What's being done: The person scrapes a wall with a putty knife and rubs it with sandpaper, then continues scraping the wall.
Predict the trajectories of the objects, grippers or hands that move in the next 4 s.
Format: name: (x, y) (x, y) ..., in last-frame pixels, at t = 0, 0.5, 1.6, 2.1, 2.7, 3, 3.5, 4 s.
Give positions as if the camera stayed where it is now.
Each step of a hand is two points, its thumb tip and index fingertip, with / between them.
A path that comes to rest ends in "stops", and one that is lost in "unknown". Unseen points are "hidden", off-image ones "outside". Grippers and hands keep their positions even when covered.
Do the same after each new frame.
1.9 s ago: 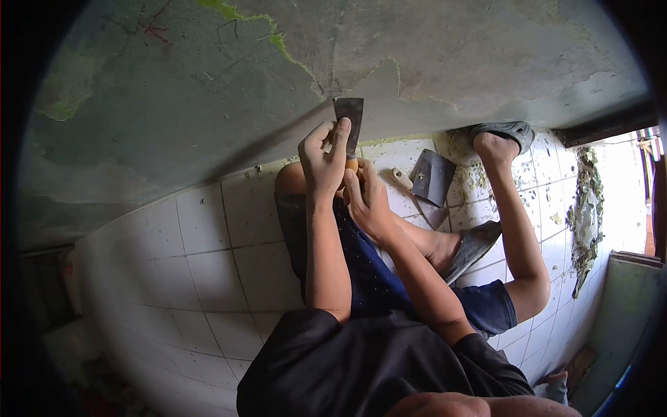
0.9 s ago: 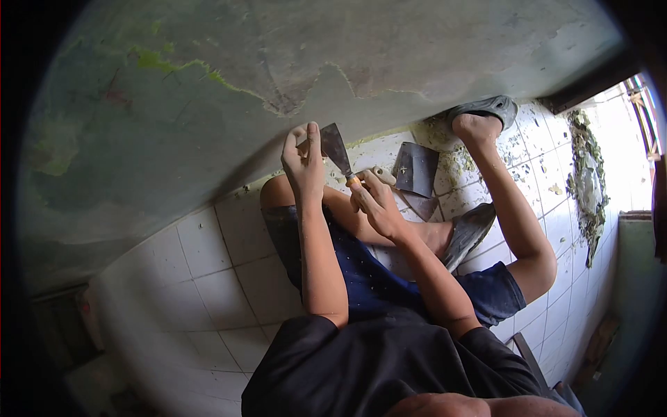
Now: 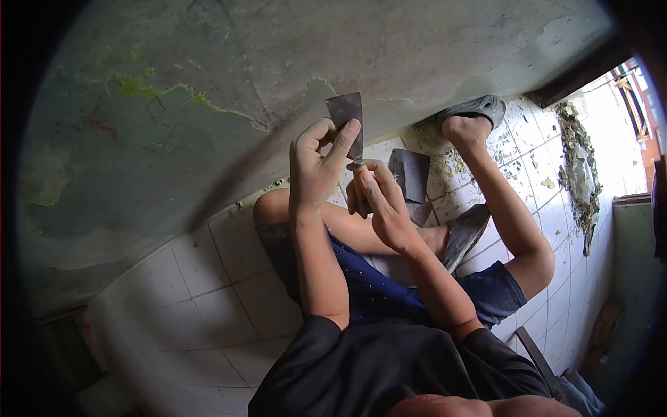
putty knife with orange handle: (355, 144) (315, 128) (339, 86) (323, 83) (318, 87) (330, 87) (334, 87) (326, 98)
left hand: (357, 127)/(339, 152) (320, 134)/(306, 152) (343, 126)/(342, 78) (335, 128)/(333, 73) (327, 132)/(321, 75) (342, 137)/(328, 80) (356, 147)/(329, 85) (356, 156)/(323, 91)
right hand: (365, 173)/(350, 172) (323, 178)/(316, 191) (371, 112)/(380, 94) (331, 87)/(357, 81) (331, 89)/(356, 88) (358, 90)/(375, 101) (347, 91)/(369, 93) (347, 99)/(365, 99)

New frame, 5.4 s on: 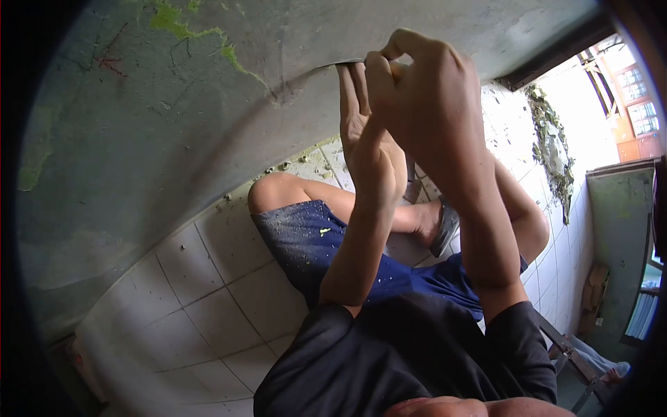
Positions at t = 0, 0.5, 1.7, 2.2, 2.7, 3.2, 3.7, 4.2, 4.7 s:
putty knife with orange handle: (356, 62) (375, 62) (345, 69) (364, 61) (366, 67) (376, 62) (357, 72) (343, 76) (336, 82)
left hand: (391, 109)/(353, 65) (410, 106)/(366, 64) (376, 96)/(337, 65) (386, 106)/(350, 67) (408, 107)/(375, 62) (399, 103)/(364, 67) (393, 103)/(358, 72) (397, 98)/(358, 73) (366, 110)/(355, 85)
right hand: (382, 65)/(392, 68) (405, 62)/(413, 65) (369, 71)/(382, 75) (383, 68)/(394, 73) (395, 68)/(406, 73) (394, 71)/(403, 74) (384, 77)/(395, 83) (367, 76)/(384, 94) (366, 85)/(380, 98)

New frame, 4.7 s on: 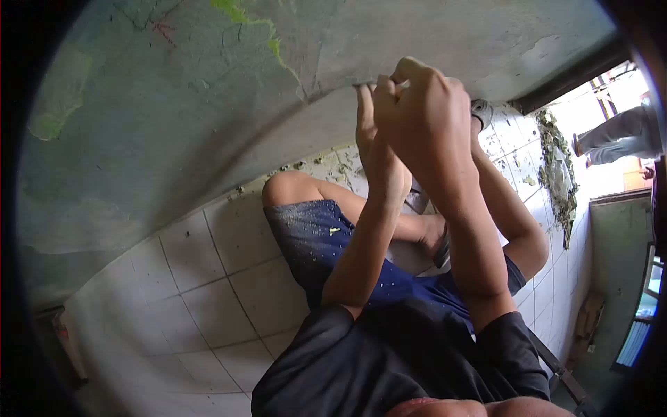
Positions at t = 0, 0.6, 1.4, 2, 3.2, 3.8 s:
putty knife with orange handle: (369, 83) (404, 124) (378, 120) (377, 116) (386, 124) (384, 123)
left hand: (394, 112)/(383, 90) (394, 107)/(395, 108) (378, 107)/(374, 114) (377, 103)/(373, 118) (384, 107)/(385, 121) (383, 107)/(383, 122)
right hand: (397, 88)/(408, 102) (403, 153)/(417, 154) (372, 162)/(366, 169) (371, 162)/(368, 164) (391, 157)/(384, 152) (388, 157)/(379, 152)

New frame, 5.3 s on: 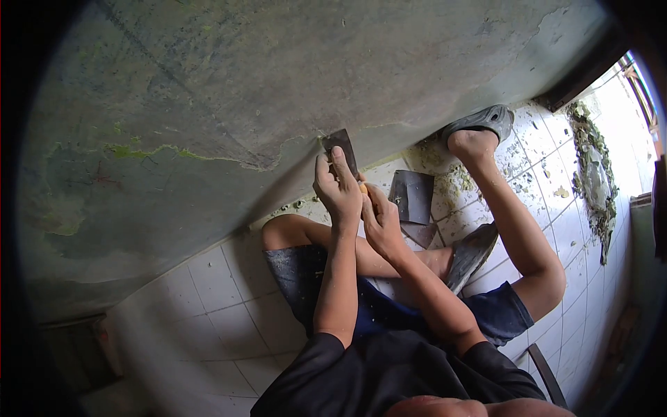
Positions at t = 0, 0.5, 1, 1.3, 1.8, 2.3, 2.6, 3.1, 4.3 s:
putty knife with orange handle: (350, 160) (352, 165) (353, 164) (348, 158) (350, 166) (350, 165) (323, 153) (348, 163) (349, 159)
left hand: (336, 148)/(345, 162) (343, 158)/(349, 176) (341, 155)/(349, 174) (336, 150)/(347, 168) (340, 162)/(349, 180) (340, 158)/(349, 178) (305, 147)/(322, 161) (339, 159)/(346, 177) (337, 154)/(348, 174)
right hand: (364, 197)/(361, 185) (363, 200)/(355, 199) (364, 200)/(361, 192) (363, 194)/(359, 186) (360, 201)/(353, 196) (361, 200)/(359, 192) (340, 185)/(337, 172) (359, 200)/(351, 198) (362, 198)/(360, 191)

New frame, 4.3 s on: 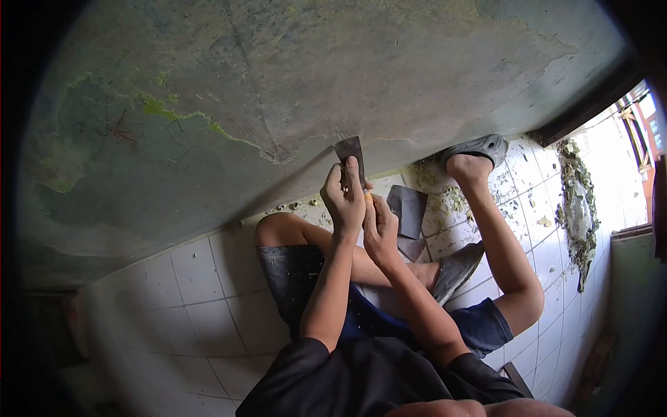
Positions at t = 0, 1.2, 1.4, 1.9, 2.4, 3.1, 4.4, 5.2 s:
putty knife with orange handle: (360, 166) (361, 172) (361, 171) (357, 171) (361, 169) (357, 155) (356, 164) (376, 184)
left hand: (352, 158)/(358, 180) (354, 165)/(355, 186) (356, 163)/(359, 184) (349, 163)/(352, 184) (354, 158)/(358, 179) (351, 152)/(353, 179) (349, 157)/(356, 178) (371, 168)/(369, 191)
right hand: (366, 204)/(363, 197) (365, 204)/(362, 194) (366, 204)/(364, 209) (361, 203)/(361, 195) (364, 200)/(365, 190) (362, 192)/(360, 188) (362, 199)/(363, 196) (377, 211)/(375, 216)

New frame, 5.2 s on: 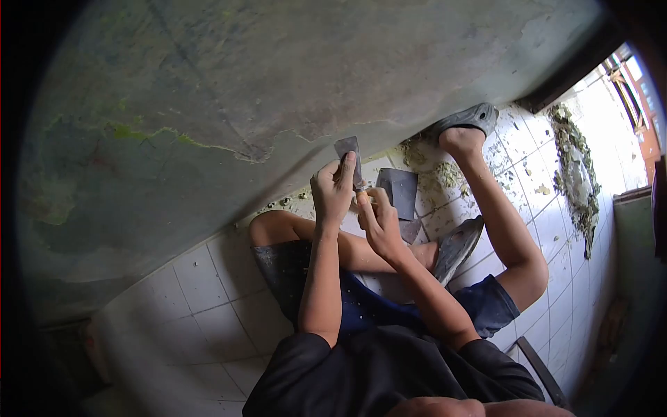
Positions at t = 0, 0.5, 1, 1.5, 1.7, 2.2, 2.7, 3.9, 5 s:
putty knife with orange handle: (357, 170) (368, 175) (378, 170) (374, 129) (366, 126) (365, 125) (373, 125) stops
left hand: (350, 155)/(352, 178) (360, 154)/(367, 176) (348, 152)/(371, 165) (374, 154)/(393, 127) (363, 155)/(384, 119) (359, 144)/(378, 117) (373, 141)/(391, 122) (370, 145)/(393, 131) (368, 154)/(379, 126)
right hand: (363, 198)/(362, 203) (393, 191)/(401, 173) (388, 192)/(391, 172) (394, 139)/(403, 135) (385, 141)/(393, 134) (376, 138)/(384, 132) (388, 132)/(394, 126) (386, 141)/(393, 147) (386, 141)/(391, 140)

